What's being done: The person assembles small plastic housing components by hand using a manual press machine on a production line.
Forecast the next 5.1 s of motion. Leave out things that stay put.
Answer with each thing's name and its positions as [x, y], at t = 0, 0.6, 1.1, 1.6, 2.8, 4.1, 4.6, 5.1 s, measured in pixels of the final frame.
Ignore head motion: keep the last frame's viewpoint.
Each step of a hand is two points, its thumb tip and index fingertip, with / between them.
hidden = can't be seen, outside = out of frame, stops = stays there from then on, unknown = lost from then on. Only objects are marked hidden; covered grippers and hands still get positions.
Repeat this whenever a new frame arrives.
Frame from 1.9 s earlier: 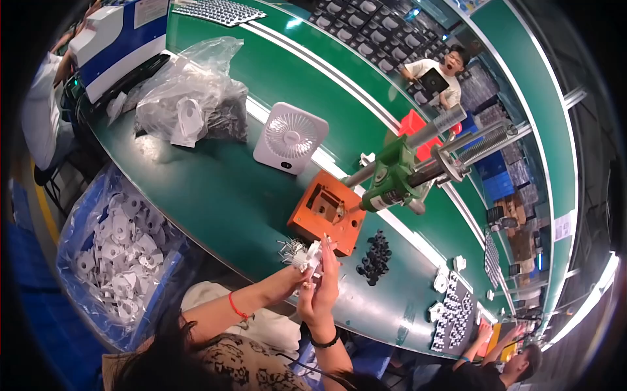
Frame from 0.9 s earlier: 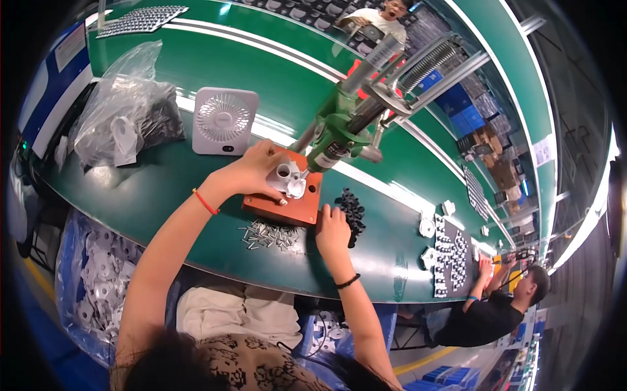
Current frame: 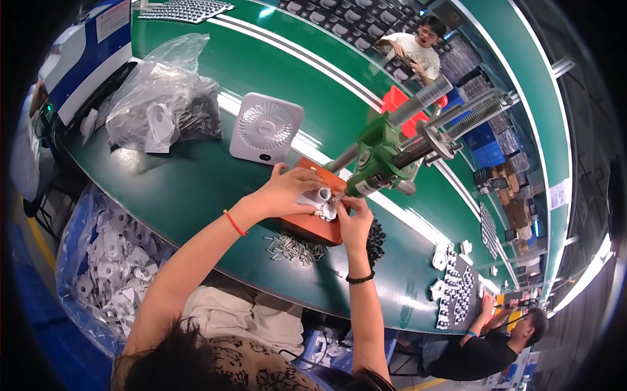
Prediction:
white plastic housing assembly: [319, 202] [319, 202] [318, 202] [312, 194] [318, 197] [328, 204] [326, 206] [331, 209]
metal press lever with red knob: [427, 132] [427, 132] [427, 132] [427, 132] [427, 132] [427, 132] [425, 127] [427, 228]
left hand: [311, 214]/[321, 187] [312, 212]/[321, 187] [311, 210]/[321, 183] [333, 235]/[325, 231] [303, 214]/[303, 198] [320, 210]/[320, 188] stops
right hand: [336, 203]/[342, 197] [340, 278]/[349, 271] [353, 235]/[354, 242] [339, 228]/[330, 233] [352, 199]/[348, 211] [342, 197]/[342, 197] [425, 132]/[414, 129] [476, 302]/[456, 297]

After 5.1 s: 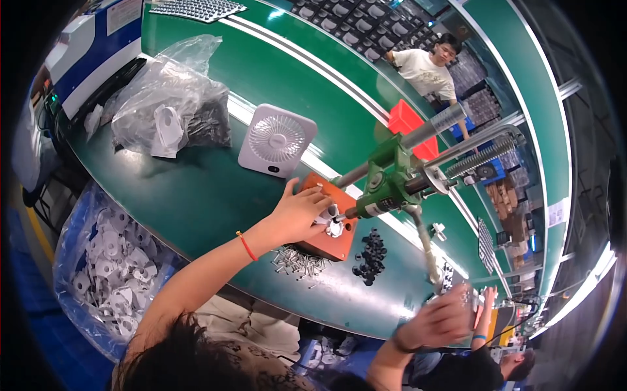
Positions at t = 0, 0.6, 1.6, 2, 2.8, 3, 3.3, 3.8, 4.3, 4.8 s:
white plastic housing assembly: [330, 220] hidden [329, 120] stops
white plastic housing cover: [167, 132] [167, 132] hidden hidden [269, 275] [287, 276] [316, 313] [303, 304] [307, 275] [325, 292]
white plastic housing base: hidden hidden [408, 256] [402, 258] [380, 247] [345, 245] [287, 273] [278, 263] [273, 250] [286, 253]
metal press lever with red knob: [428, 249] hidden [432, 168] stops
left hand: [319, 226]/[325, 203] [336, 183]/[338, 173] [200, 107]/[187, 84] [162, 135]/[161, 113] [255, 259]/[273, 252] [273, 266]/[288, 252] [300, 309]/[313, 288] [278, 278]/[287, 258] [287, 270]/[294, 249] [296, 297]/[314, 274]
right hand: [469, 318]/[450, 313] [490, 147]/[480, 133] [407, 261]/[427, 251] [400, 265]/[408, 263] [383, 265]/[392, 266] [364, 275]/[363, 273] [335, 289]/[319, 270] [296, 329]/[303, 292] [277, 292]/[303, 258] [295, 302]/[325, 266]

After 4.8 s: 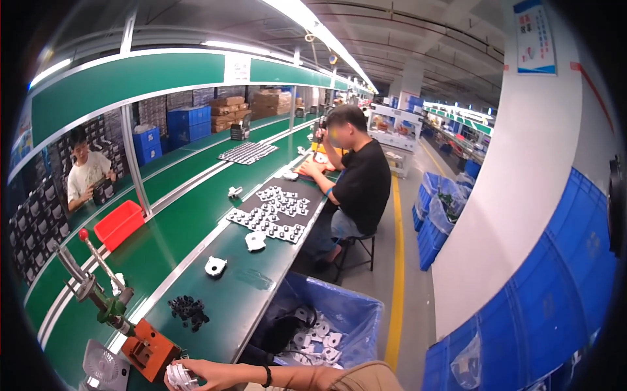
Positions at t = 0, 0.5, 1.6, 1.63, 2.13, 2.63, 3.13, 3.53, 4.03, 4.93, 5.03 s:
white plastic housing cover: [177, 377] [192, 386] [217, 347] [216, 349] [189, 364] [141, 355] [146, 349] stops
white plastic housing base: [185, 377] [200, 386] [217, 334] [215, 337] [187, 352] [142, 345] [153, 344] stops
small black plastic insert: hidden hidden hidden hidden hidden [169, 304] [164, 310] [155, 331] [148, 340] stops
left hand: outside/[176, 374] [220, 388]/[186, 371] unknown
right hand: outside/[172, 365] outside/[187, 379] [217, 354]/[206, 344] [219, 355]/[207, 344] [200, 374]/[181, 351] [172, 306]/[165, 300] [165, 312]/[164, 309] [153, 328]/[150, 324] [158, 318]/[158, 313] [172, 327]/[165, 321] [162, 315]/[157, 314]

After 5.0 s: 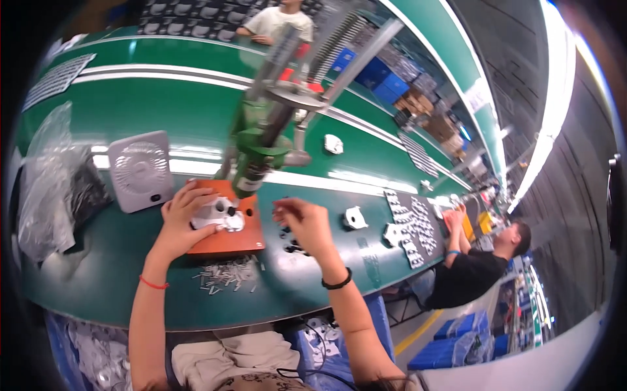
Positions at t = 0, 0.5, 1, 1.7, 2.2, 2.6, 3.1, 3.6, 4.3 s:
white plastic housing cover: [217, 213] [218, 216] [220, 217] [220, 216] [220, 215] [223, 215] [224, 217] [230, 215] [224, 231]
white plastic housing base: [233, 221] [236, 224] [236, 225] [236, 223] [236, 223] [237, 223] [237, 224] [241, 222] [236, 242]
metal press lever with red knob: [304, 122] [304, 122] [304, 122] [304, 122] [304, 122] [304, 122] [305, 95] [308, 219] [300, 123]
left hand: [212, 233]/[213, 199] [218, 234]/[218, 202] [221, 234]/[219, 201] [222, 233]/[219, 200] [222, 231]/[219, 198] [226, 229]/[225, 201] [227, 228]/[226, 200] [230, 228]/[227, 200] [233, 238]/[231, 223]
right hand: [281, 210]/[276, 203] [242, 207]/[240, 200] [247, 212]/[245, 205] [250, 234]/[240, 211] [251, 233]/[242, 206] [252, 229]/[244, 209] [333, 41]/[312, 48] [364, 299]/[343, 300] [333, 93]/[330, 85]

